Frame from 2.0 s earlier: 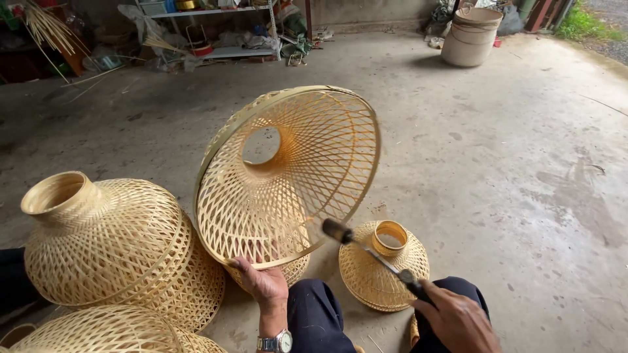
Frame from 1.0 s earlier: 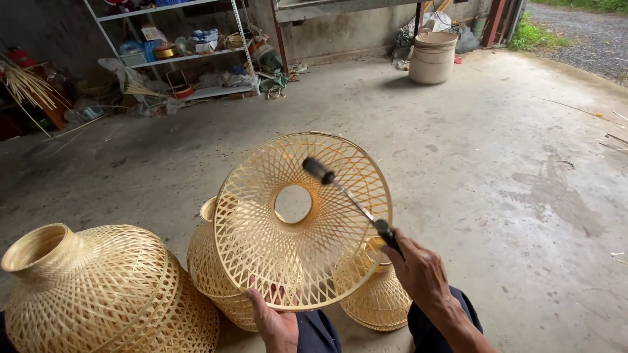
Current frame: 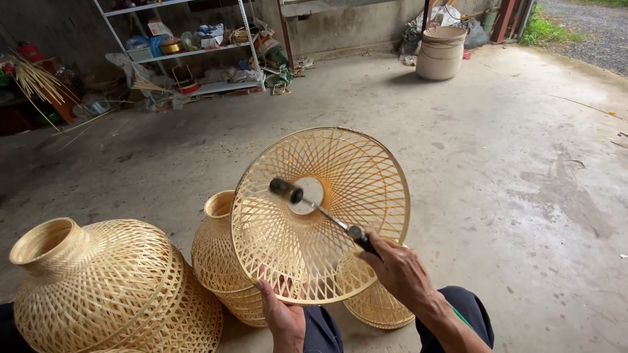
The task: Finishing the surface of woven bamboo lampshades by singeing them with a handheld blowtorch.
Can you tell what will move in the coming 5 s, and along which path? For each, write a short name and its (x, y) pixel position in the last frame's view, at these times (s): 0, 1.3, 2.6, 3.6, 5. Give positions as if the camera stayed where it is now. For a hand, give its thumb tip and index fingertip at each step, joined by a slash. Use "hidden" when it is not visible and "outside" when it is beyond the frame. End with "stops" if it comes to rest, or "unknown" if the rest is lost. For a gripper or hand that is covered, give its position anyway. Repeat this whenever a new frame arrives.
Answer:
handheld gas blowtorch: (332, 219) (379, 188) (372, 205) (373, 263) (469, 178)
woven bamboo lampshade: (318, 212) (314, 210) (314, 203) (276, 192) (343, 245)
left hand: (255, 285)/(263, 268) (257, 280)/(264, 265) (254, 279)/(258, 259) (214, 279)/(217, 254) (208, 346)/(247, 316)
right hand: (365, 254)/(369, 234) (399, 236)/(409, 215) (394, 247)/(398, 227) (410, 302)/(410, 278) (464, 235)/(463, 236)

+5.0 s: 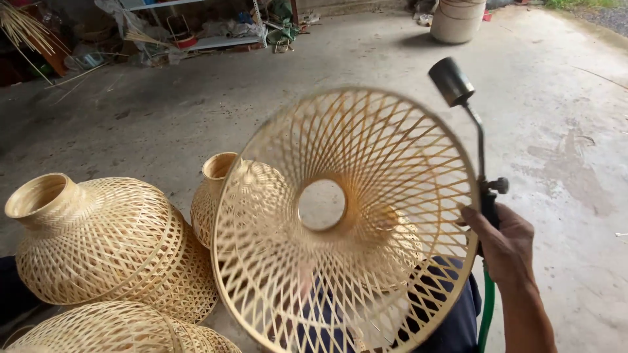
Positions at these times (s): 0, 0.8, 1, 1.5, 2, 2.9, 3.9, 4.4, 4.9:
handheld gas blowtorch: (481, 152) (373, 222) (348, 215) (359, 193) (371, 261) (415, 230) (465, 171) (477, 188) (457, 172)
woven bamboo lampshade: (341, 218) (299, 239) (306, 236) (316, 235) (295, 214) (278, 205) (240, 143) (232, 185) (235, 189)
left hand: (201, 313)/(241, 284) (257, 268)/(274, 257) (265, 251)/(279, 243) (261, 252)/(273, 253) (251, 240)/(265, 242) (217, 221)/(228, 222) (199, 111)/(195, 113) (226, 154)/(224, 159) (234, 165)/(230, 166)
right hand: (469, 213)/(467, 213) (413, 264)/(414, 248) (382, 260)/(386, 249) (391, 243)/(397, 240) (416, 286)/(419, 283) (448, 263)/(460, 267) (488, 211)/(495, 218) (497, 223)/(504, 224) (479, 202)/(485, 204)

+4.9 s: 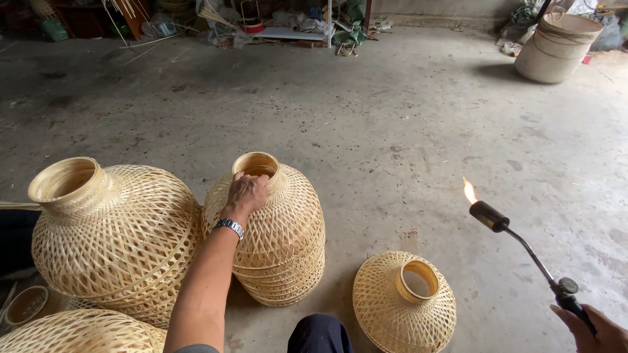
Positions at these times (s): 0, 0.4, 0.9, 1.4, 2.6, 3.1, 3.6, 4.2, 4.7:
handheld gas blowtorch: (536, 259) (521, 269) (517, 249) (525, 243) (510, 245) (510, 248) (504, 253) (509, 280) (538, 325)
woven bamboo lampshade: (264, 211) (268, 207) (269, 211) (278, 205) stops
woven bamboo lampshade: (405, 299) (405, 299) (405, 299) (405, 299) (405, 299) hidden hidden (407, 209) (433, 168)
left hand: (269, 185)/(265, 185) (274, 186)/(263, 187) (267, 187)/(268, 189) (377, 291)/(373, 280) (399, 318)/(396, 298) unknown
right hand: (559, 310)/(566, 314) (548, 322)/(556, 320) (543, 302)/(554, 308) (530, 282)/(546, 296) (514, 284)/(524, 299) (514, 285)/(524, 300) (511, 293)/(520, 307) (556, 347)/(556, 343) outside

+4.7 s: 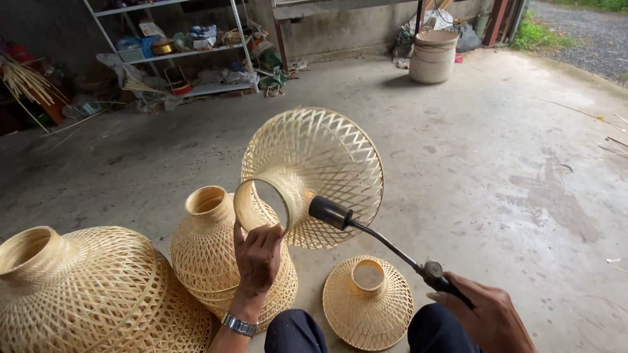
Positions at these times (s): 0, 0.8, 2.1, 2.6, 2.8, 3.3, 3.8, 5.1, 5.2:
handheld gas blowtorch: (391, 247) (404, 267) (380, 268) (385, 271) (384, 263) (374, 275) (373, 255) (377, 248) (377, 248)
woven bamboo lampshade: (306, 181) (266, 162) (281, 194) (273, 205) (273, 203) (268, 206) (259, 198) (244, 192) (244, 194)
left hand: (282, 234)/(281, 228) (255, 224)/(261, 221) (261, 238)/(252, 232) (228, 244)/(230, 236) (225, 246)/(227, 238) (217, 247)/(218, 242) (208, 243)/(212, 236) (205, 241)/(202, 228) (202, 242)/(202, 228)
right hand: (441, 297)/(442, 276) (426, 323)/(437, 307) (405, 328)/(417, 307) (419, 321)/(424, 304) (420, 311)/(426, 292) (417, 317)/(422, 296) (408, 307)/(414, 288) (410, 304)/(415, 285) (410, 299)/(416, 279)

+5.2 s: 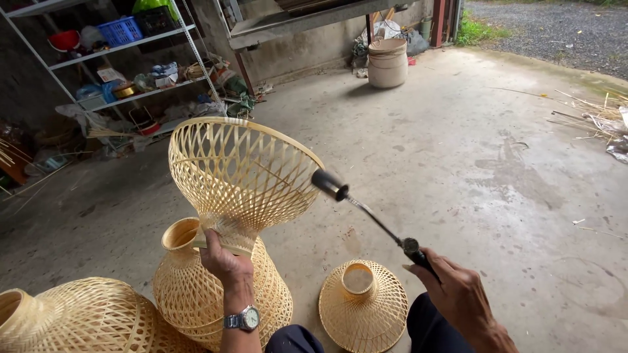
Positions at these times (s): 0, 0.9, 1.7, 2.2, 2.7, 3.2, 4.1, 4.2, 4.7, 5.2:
handheld gas blowtorch: (379, 223) (354, 245) (365, 238) (405, 207) (377, 224) (351, 240) (368, 229) (361, 230) (370, 231) (360, 231)
left hand: (206, 230)/(206, 218) (220, 222)/(222, 222) (228, 231)/(234, 235) (226, 231)/(226, 224) (217, 228)/(228, 227) (216, 234)/(221, 223) (210, 236)/(214, 224) (217, 233)/(218, 222) (213, 236)/(221, 237) (221, 234)/(222, 229)
right hand: (414, 269)/(419, 250) (398, 286)/(403, 265) (403, 279)/(405, 260) (423, 259)/(429, 247) (409, 270)/(414, 252) (388, 288)/(391, 270) (404, 276)/(404, 260) (401, 272)/(400, 259) (405, 273)/(406, 259) (397, 279)/(397, 265)

